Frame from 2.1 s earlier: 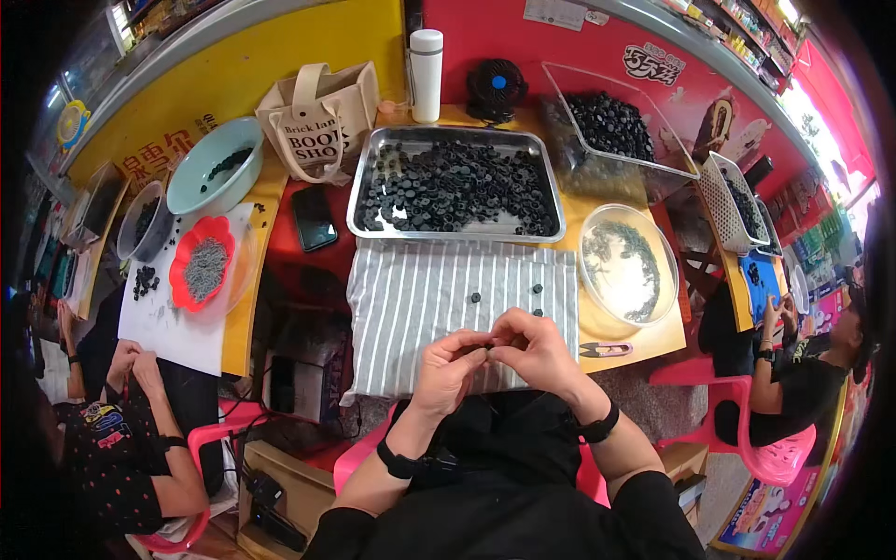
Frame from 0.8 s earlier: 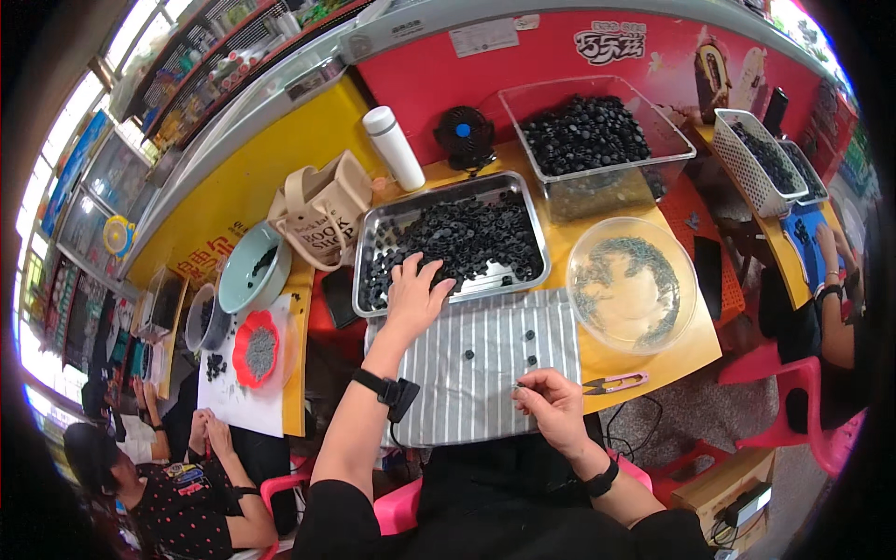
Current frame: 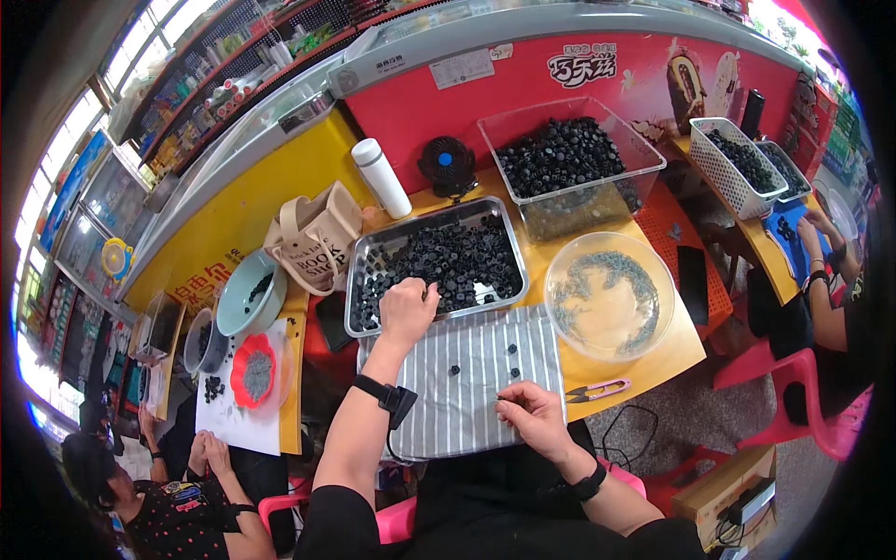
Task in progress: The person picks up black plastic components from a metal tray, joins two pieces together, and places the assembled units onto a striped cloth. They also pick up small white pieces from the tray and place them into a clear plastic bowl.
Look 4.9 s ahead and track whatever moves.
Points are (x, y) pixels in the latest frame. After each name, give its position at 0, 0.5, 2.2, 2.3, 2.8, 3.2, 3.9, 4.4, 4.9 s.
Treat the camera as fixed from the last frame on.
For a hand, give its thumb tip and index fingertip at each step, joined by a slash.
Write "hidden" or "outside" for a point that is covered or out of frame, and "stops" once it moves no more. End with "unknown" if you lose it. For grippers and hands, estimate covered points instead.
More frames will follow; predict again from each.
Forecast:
small black plastic insert: (500, 396) (504, 392) (523, 396) (522, 400) (522, 405) (522, 403) (491, 420) stops
handful of black plastic pieces: (426, 293) hidden (451, 385) stops
round black plastic cap: hidden hidden hidden hidden (431, 378) (427, 383) (486, 417) stops
left hand: (436, 290)/(424, 302) (478, 380)/(468, 374) (489, 413)/(495, 401) (471, 406)/(472, 393) (428, 385)/(430, 375) (424, 391)/(428, 380) (470, 415)/(485, 406) stops
right hand: (498, 406)/(498, 400) (506, 399)/(504, 392) (528, 401)/(528, 392) (527, 404)/(528, 394) (529, 407)/(529, 399) (527, 409)/(527, 399) (494, 426)/(495, 416) stops

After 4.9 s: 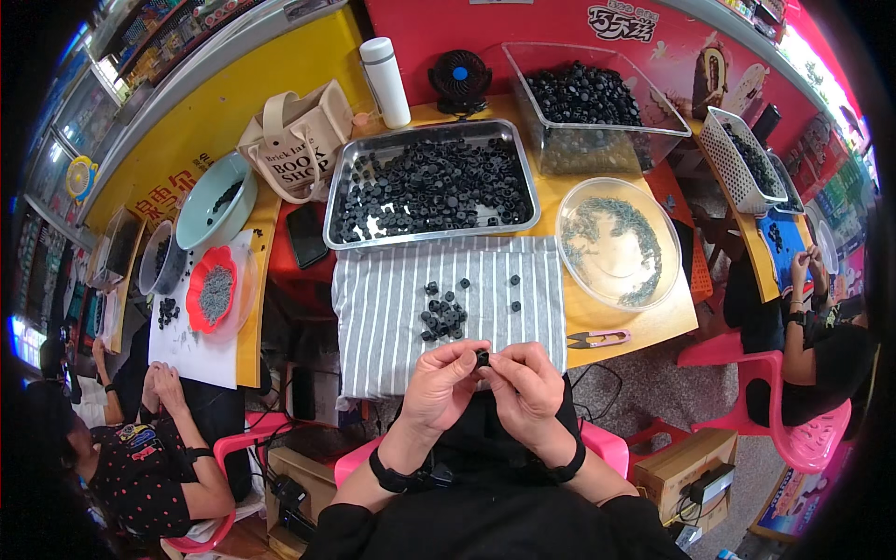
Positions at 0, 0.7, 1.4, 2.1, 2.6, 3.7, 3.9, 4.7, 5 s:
left hand: (464, 354)/(482, 343) (467, 356)/(482, 344) (462, 353)/(476, 346) (471, 354)/(479, 346) (474, 354)/(473, 339) (456, 349)/(464, 338) (457, 350)/(465, 338) (463, 357)/(472, 343) (467, 361)/(473, 347)

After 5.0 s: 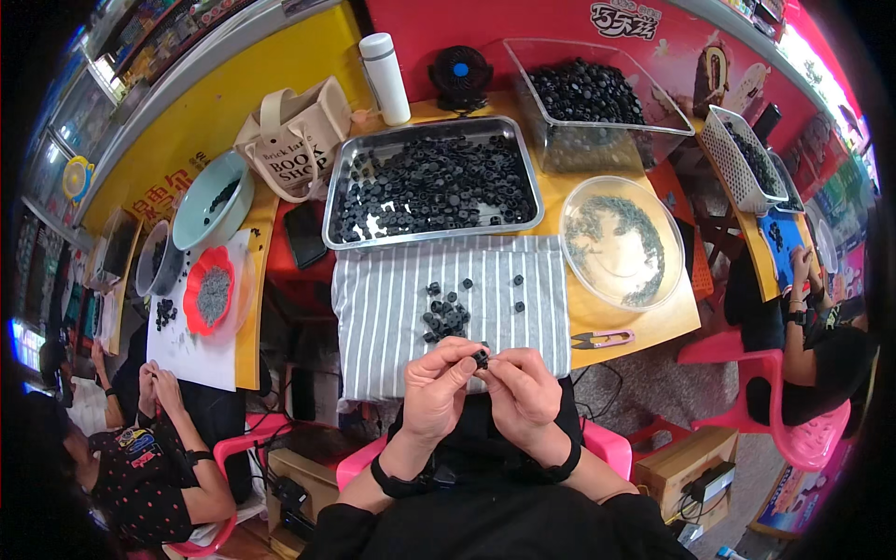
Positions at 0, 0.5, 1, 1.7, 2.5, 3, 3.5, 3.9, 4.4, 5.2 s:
small black plastic insert: (483, 361) (482, 365) (487, 364) (485, 362) (527, 348) hidden hidden hidden hidden hidden
round black plastic cap: (480, 358) (479, 364) (485, 365) (484, 362) (527, 348) hidden hidden hidden hidden hidden
small round black plastic piece: hidden hidden hidden hidden hidden hidden (460, 300) (499, 337) stops
left hand: (471, 363)/(477, 349) (473, 368)/(479, 356) (479, 370)/(486, 355) (490, 379)/(489, 353) (465, 365)/(466, 341) (415, 337)/(419, 327) (422, 341)/(425, 331) (431, 291)/(428, 276) (432, 290)/(433, 283) (406, 312)/(415, 295)
right hand: (482, 370)/(492, 363) (485, 375)/(490, 368) (483, 375)/(495, 356) (489, 367)/(496, 353) (522, 351)/(529, 337) (535, 203)/(528, 188) (481, 300)/(470, 296) (518, 339)/(509, 328) (532, 321)/(534, 317) (607, 273)/(610, 269)

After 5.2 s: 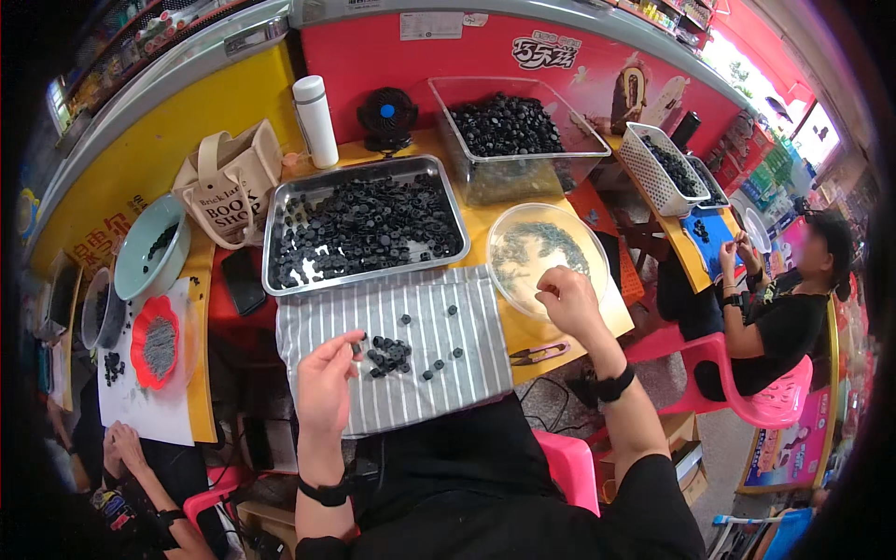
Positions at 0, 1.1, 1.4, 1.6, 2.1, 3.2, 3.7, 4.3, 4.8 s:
small black plastic insert: (456, 353) (456, 353) (456, 353) (456, 353) (456, 353) hidden (457, 356) (454, 360) (407, 394)
left hand: (352, 351)/(359, 334) (399, 401)/(399, 384) (394, 404)/(398, 388) (397, 398)/(397, 383) (379, 390)/(384, 376) (392, 387)/(398, 370) (393, 390)/(398, 372) (390, 386)/(398, 370) (397, 396)/(402, 375)
right hand: (537, 293)/(539, 289) (540, 286)/(536, 283) (479, 347)/(477, 341) (474, 347)/(474, 339) (469, 352)/(463, 348) (470, 359)/(465, 350) (473, 359)/(460, 345) (465, 364)/(461, 356) (425, 397)/(425, 389)

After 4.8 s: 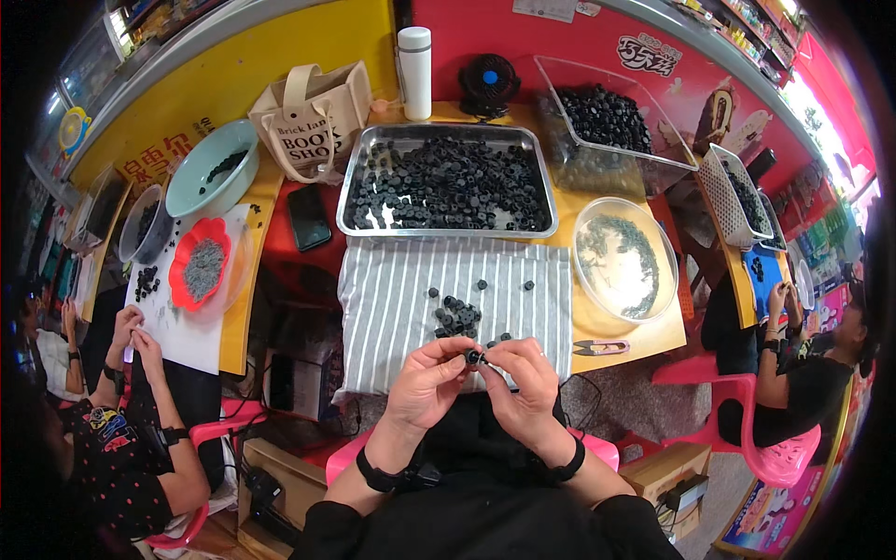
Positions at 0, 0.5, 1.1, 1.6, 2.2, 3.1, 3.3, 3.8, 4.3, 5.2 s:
left hand: (459, 360)/(468, 340) (456, 361)/(467, 343) (456, 362)/(468, 347) (458, 366)/(468, 356) (465, 369)/(474, 363) (479, 381)/(481, 358) (477, 372)/(479, 346) (445, 351)/(448, 334) (436, 351)/(441, 338) (434, 349)/(439, 337)
right hand: (488, 366)/(492, 358) (482, 367)/(483, 358) (479, 377)/(486, 372) (482, 394)/(484, 379) (480, 384)/(482, 382) (484, 373)/(492, 371) (487, 366)/(486, 350) (628, 142)/(641, 116) (478, 332)/(469, 320) (469, 300)/(466, 292)

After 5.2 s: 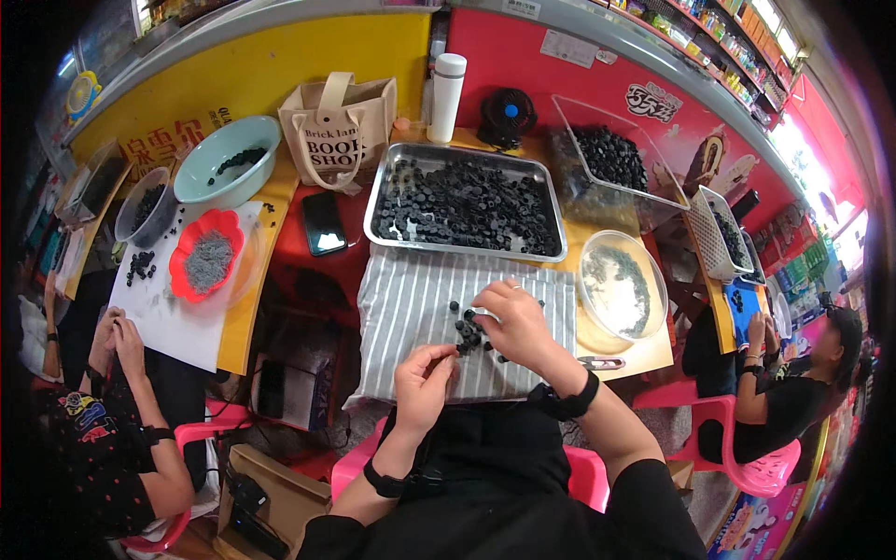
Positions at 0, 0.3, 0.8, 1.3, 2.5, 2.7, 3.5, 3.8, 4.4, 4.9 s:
round black plastic cap: hidden (481, 316) (494, 380) (482, 373) (491, 370) (490, 370) (489, 370) (485, 368) stops
small black plastic insert: hidden hidden (530, 337) (530, 337) (530, 337) (530, 337) (541, 341) (539, 340) (500, 366) (492, 366)
left hand: (450, 360)/(455, 349) (452, 361)/(458, 351) (484, 379)/(498, 364) (477, 379)/(482, 362) (483, 377)/(489, 361) (483, 377)/(490, 361) (483, 378)/(488, 362) (477, 375)/(485, 356) (473, 369)/(484, 355) (471, 369)/(483, 356)
right hand: (486, 315)/(485, 307) (482, 328)/(479, 316) (505, 391)/(508, 372) (613, 309)/(617, 303) (538, 339)/(539, 336) (537, 343)/(535, 338) (545, 349)/(541, 333) (544, 352)/(547, 338) (499, 378)/(505, 369) (492, 377)/(497, 370)

